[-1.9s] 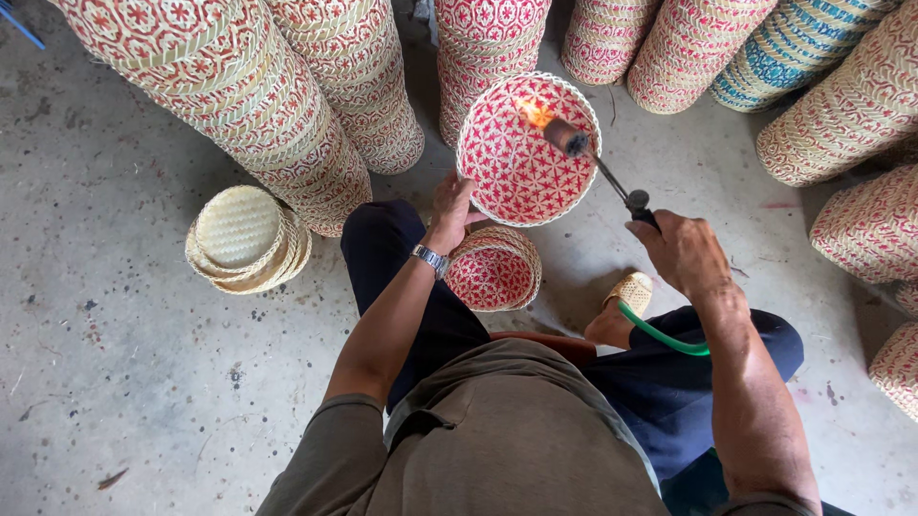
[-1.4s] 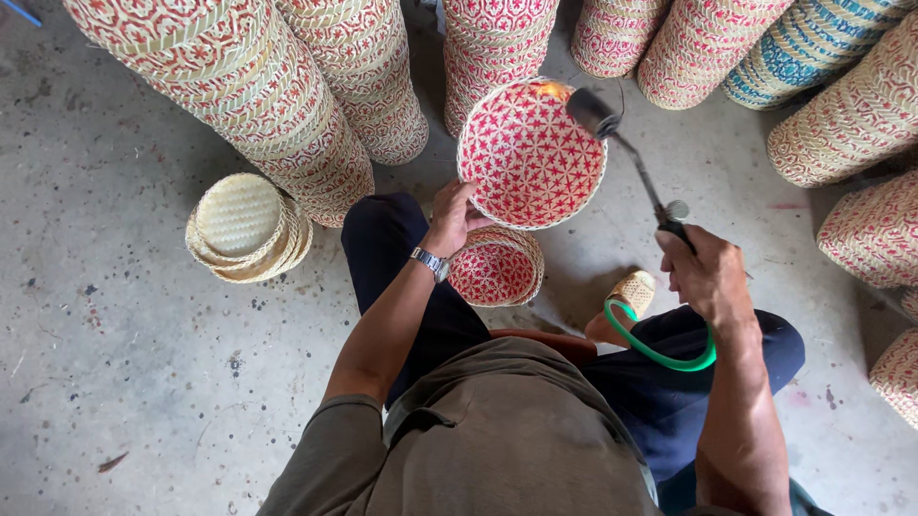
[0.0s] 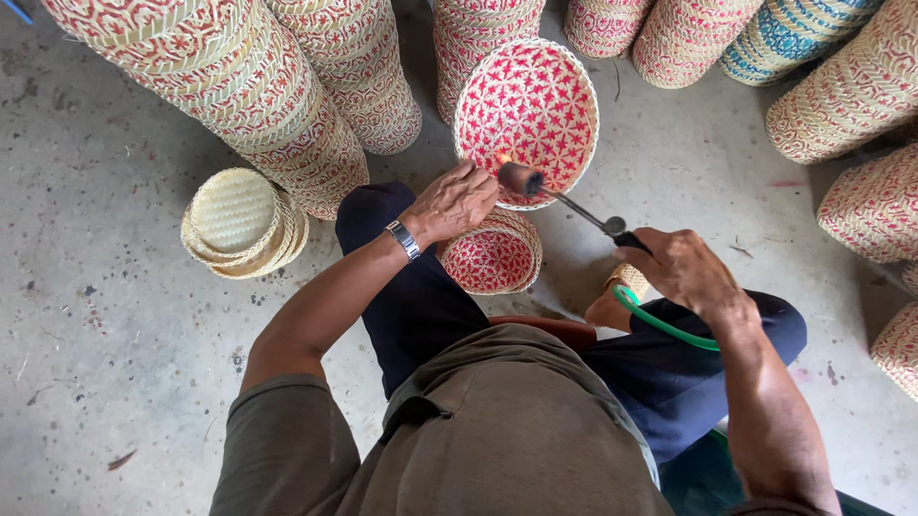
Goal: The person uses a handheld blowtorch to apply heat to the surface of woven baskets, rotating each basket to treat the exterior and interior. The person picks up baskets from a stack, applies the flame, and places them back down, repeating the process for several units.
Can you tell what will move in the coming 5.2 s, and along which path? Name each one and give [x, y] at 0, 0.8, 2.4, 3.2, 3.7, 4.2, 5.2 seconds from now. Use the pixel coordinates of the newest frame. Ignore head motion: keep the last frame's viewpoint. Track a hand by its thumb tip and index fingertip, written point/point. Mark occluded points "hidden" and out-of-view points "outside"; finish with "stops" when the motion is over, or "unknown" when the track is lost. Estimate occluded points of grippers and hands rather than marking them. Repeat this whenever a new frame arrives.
gas blowtorch with green hose: [591, 219] [666, 187] [736, 120] [726, 110] [712, 120] [721, 117] [700, 135]
red patterned woven basket: [526, 123] [479, 155] outside outside outside outside outside
red patterned woven basket: [488, 261] [488, 261] [488, 261] [488, 261] [488, 261] [488, 261] [516, 266]
left hand: [484, 201]/[483, 198] [416, 131]/[422, 147] outside unknown
right hand: [618, 248]/[630, 243] [699, 236]/[701, 265] [734, 163]/[719, 183] [724, 156]/[712, 182] [712, 160]/[703, 187] [721, 158]/[711, 184] [689, 178]/[687, 199]

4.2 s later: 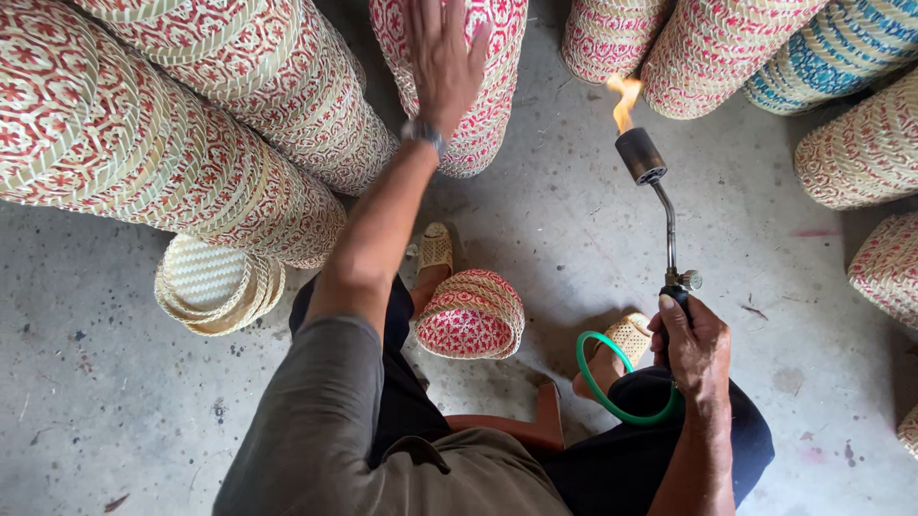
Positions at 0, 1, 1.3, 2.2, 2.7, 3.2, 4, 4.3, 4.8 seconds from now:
gas blowtorch with green hose: [671, 247] [650, 258] [648, 259] [561, 323] [581, 321] [590, 316] [514, 298] [588, 292] [624, 260]
red patterned woven basket: [465, 327] [480, 333] [509, 268] [389, 127] [421, 162] [436, 168] [478, 197] [458, 189] [518, 293]
left hand: [493, 72]/[467, 30] [461, 296]/[462, 284] [451, 299]/[452, 274] [373, 222]/[348, 188] [378, 242]/[362, 205] [392, 241]/[378, 208] [429, 263]/[421, 233] [434, 269]/[417, 238] [438, 306]/[408, 254]
right hand: [666, 295]/[656, 319] [636, 304]/[634, 323] [630, 308]/[627, 325] [573, 386]/[578, 402] [589, 378]/[593, 405] [602, 372]/[602, 402] [528, 356]/[540, 370] [557, 350]/[573, 360] [577, 327]/[598, 333]

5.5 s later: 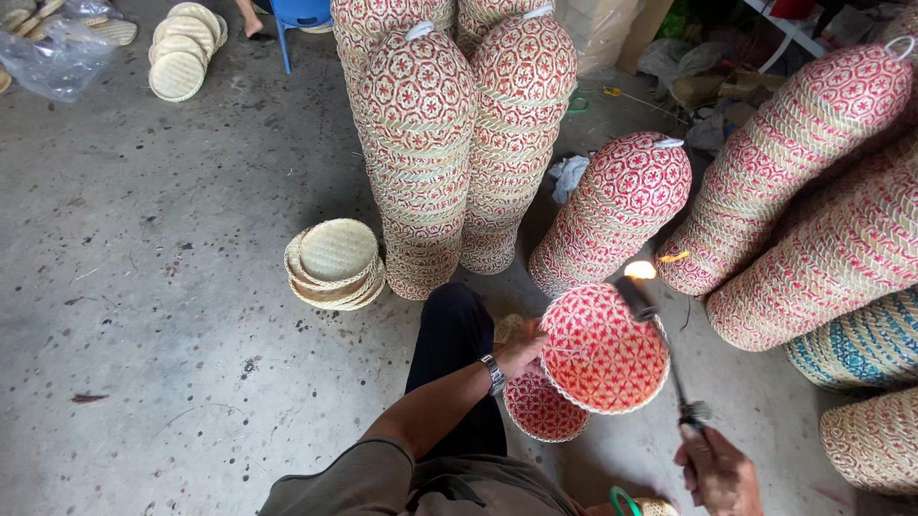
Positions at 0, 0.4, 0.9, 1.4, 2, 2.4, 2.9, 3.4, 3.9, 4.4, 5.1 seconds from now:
gas blowtorch with green hose: [677, 384] [626, 383] [653, 377] [621, 360] [671, 398] [694, 385] [702, 364] [662, 368] [708, 409] [680, 396] [703, 385]
red patterned woven basket: [604, 348] [590, 285] [573, 241] [605, 279] [585, 247] [591, 260] [598, 294] [608, 312] [585, 282] [592, 282] [571, 278]
left hand: [556, 335]/[551, 325] [546, 299]/[536, 286] [532, 283]/[521, 264] [557, 316]/[544, 292] [544, 285]/[530, 263] [541, 276]/[541, 260] [547, 277]/[552, 271] [561, 278]/[562, 273] [580, 239]/[597, 229] [593, 257]/[590, 237] [539, 248]/[546, 250]
right hand: [687, 424]/[683, 449] [641, 418]/[644, 437] [660, 429]/[661, 442] [634, 402]/[637, 414] [678, 441]/[674, 472] [699, 429]/[692, 459] [708, 408]/[703, 439] [676, 418]/[678, 443] [722, 461]/[709, 490] [694, 442]/[689, 473] [713, 427]/[706, 460]

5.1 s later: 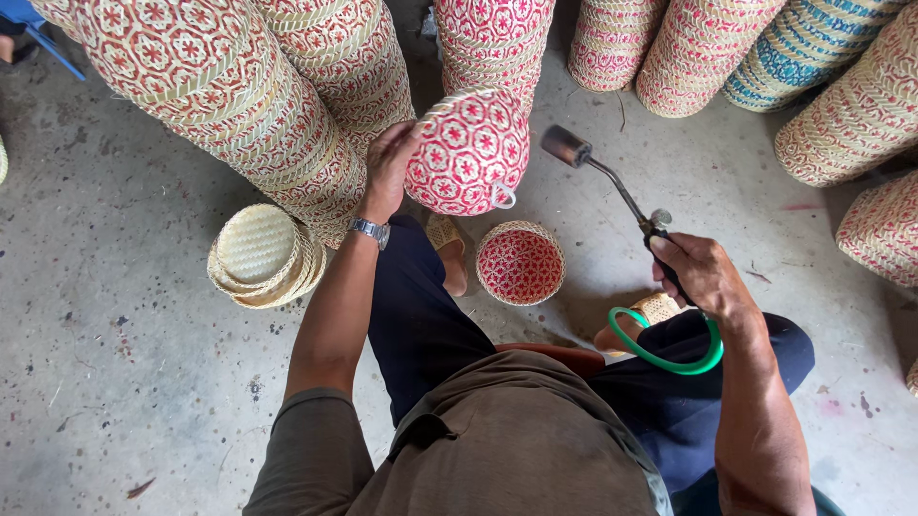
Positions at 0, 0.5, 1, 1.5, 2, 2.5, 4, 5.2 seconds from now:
gas blowtorch with green hose: [634, 205] [638, 205] [595, 228] [597, 223] [607, 192] [636, 206] [726, 173] [754, 153]
red patterned woven basket: [466, 152] [467, 139] [465, 127] [464, 114] [461, 130] [458, 135] outside [481, 11]
left hand: [415, 136]/[425, 134] [386, 141]/[408, 127] [397, 151]/[418, 135] [403, 133]/[413, 136] [407, 136]/[420, 134] [386, 138]/[399, 131] outside [545, 131]/[525, 88]
right hand: [654, 242]/[656, 276] [662, 245]/[663, 278] [627, 266]/[632, 294] [627, 264]/[631, 289] [632, 241]/[639, 268] [662, 245]/[665, 277] [730, 203]/[709, 218] [750, 185]/[731, 201]

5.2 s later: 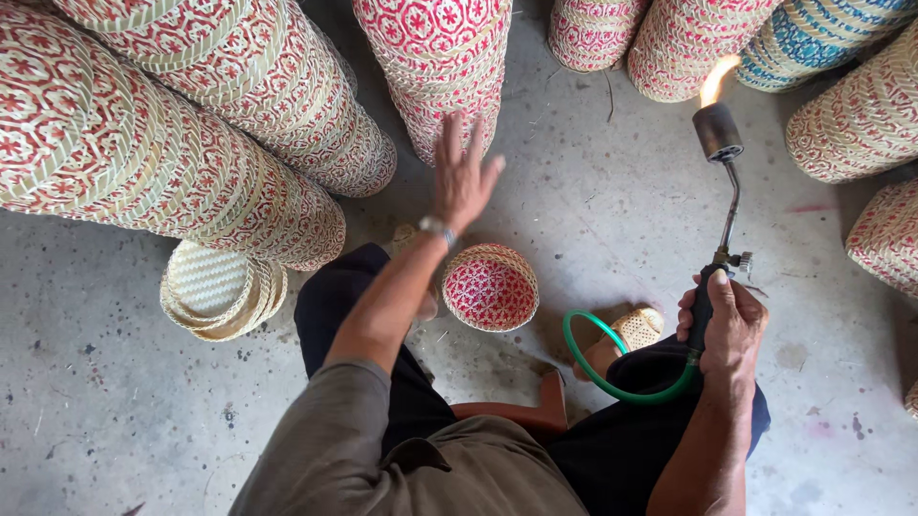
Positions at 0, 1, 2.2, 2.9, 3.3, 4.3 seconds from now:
gas blowtorch with green hose: [727, 229] [721, 221] [631, 301] [557, 335] [563, 337] [567, 329]
red patterned woven basket: [489, 288] [507, 268] [510, 311] [401, 217] [379, 198] [390, 211]
left hand: [501, 166]/[475, 120] [523, 256]/[524, 256] [509, 319]/[497, 324] [314, 187]/[322, 217] [260, 177]/[295, 173] [299, 185]/[311, 218]
right hand: [717, 272]/[697, 281] [698, 266]/[691, 281] [592, 321]/[612, 336] [575, 392]/[583, 415] [579, 394]/[589, 417] [579, 386]/[588, 412]

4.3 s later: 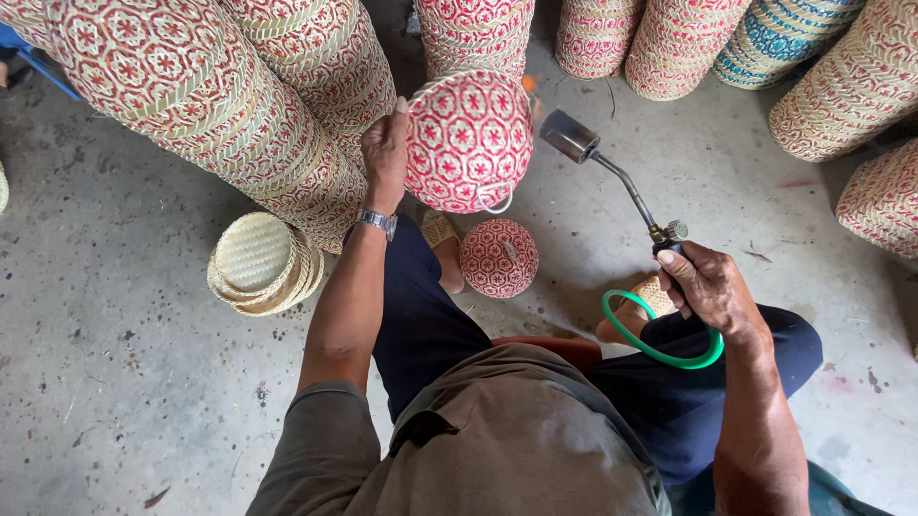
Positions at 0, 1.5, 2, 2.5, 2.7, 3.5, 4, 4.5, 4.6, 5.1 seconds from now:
gas blowtorch with green hose: [641, 205] [616, 211] [643, 187] [616, 197] [611, 203] [617, 158] [647, 151] [670, 152] [658, 155] [625, 197]
red patterned woven basket: [466, 142] [460, 120] [456, 111] [485, 145] [443, 130] [482, 139] [509, 148] [578, 222] [574, 238] [539, 181]
left hand: [400, 108]/[403, 144] [397, 135]/[413, 124] [378, 136]/[399, 120] [454, 166]/[460, 158] [464, 178]/[463, 163] [481, 221]/[491, 212] [525, 232]/[531, 218] [533, 199]/[510, 153] [520, 200]/[505, 159] [484, 213]/[487, 195]
right hand: [658, 251]/[666, 281] [649, 255]/[661, 276] [665, 230]/[677, 261] [640, 238]/[655, 257] [639, 240]/[656, 256] [630, 196]/[643, 215] [617, 203]/[631, 215] [639, 216]/[662, 220] [638, 223]/[660, 222] [640, 234]/[641, 259]

